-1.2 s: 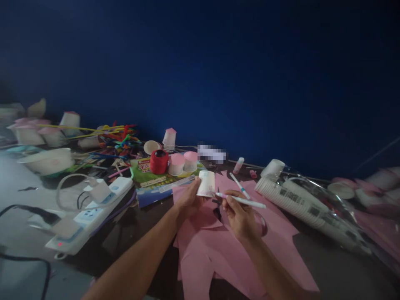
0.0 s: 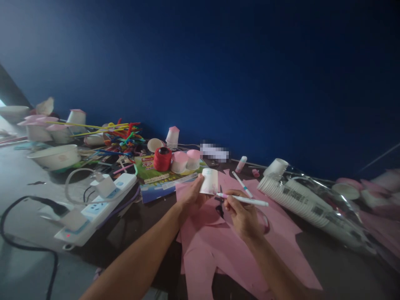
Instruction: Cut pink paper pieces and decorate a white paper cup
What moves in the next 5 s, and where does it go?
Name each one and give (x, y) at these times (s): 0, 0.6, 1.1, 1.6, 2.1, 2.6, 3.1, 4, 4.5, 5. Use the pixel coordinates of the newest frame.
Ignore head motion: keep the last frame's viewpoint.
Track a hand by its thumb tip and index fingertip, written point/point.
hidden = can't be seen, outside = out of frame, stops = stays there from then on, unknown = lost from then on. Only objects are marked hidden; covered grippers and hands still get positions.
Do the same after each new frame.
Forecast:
white marker with pink tip: (242, 199) (242, 198) (252, 196) (243, 202) (243, 202) (242, 203) (239, 204) (240, 203) (244, 201) (245, 198)
right hand: (227, 195)/(226, 195) (227, 193)/(227, 193) (240, 188)/(238, 180) (231, 193)/(229, 183) (231, 195)/(227, 186) (230, 197)/(226, 196) (227, 198)/(223, 198) (228, 197)/(225, 198) (232, 196)/(229, 196) (234, 194)/(232, 194)

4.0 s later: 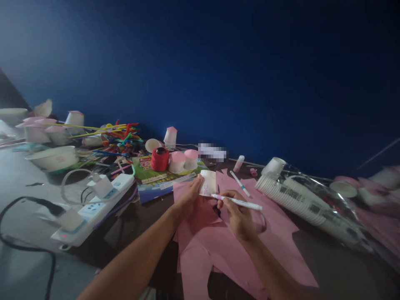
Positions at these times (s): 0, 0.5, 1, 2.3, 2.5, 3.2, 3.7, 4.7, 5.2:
white marker with pink tip: (236, 202) (240, 200) (241, 197) (244, 195) (247, 193) (223, 150) (220, 152) (243, 205) (238, 207)
right hand: (224, 196)/(221, 198) (228, 195)/(225, 195) (230, 193)/(228, 193) (235, 189)/(231, 185) (238, 186)/(237, 178) (220, 150)/(217, 144) (218, 151)/(215, 146) (234, 197)/(227, 195) (227, 200)/(220, 199)

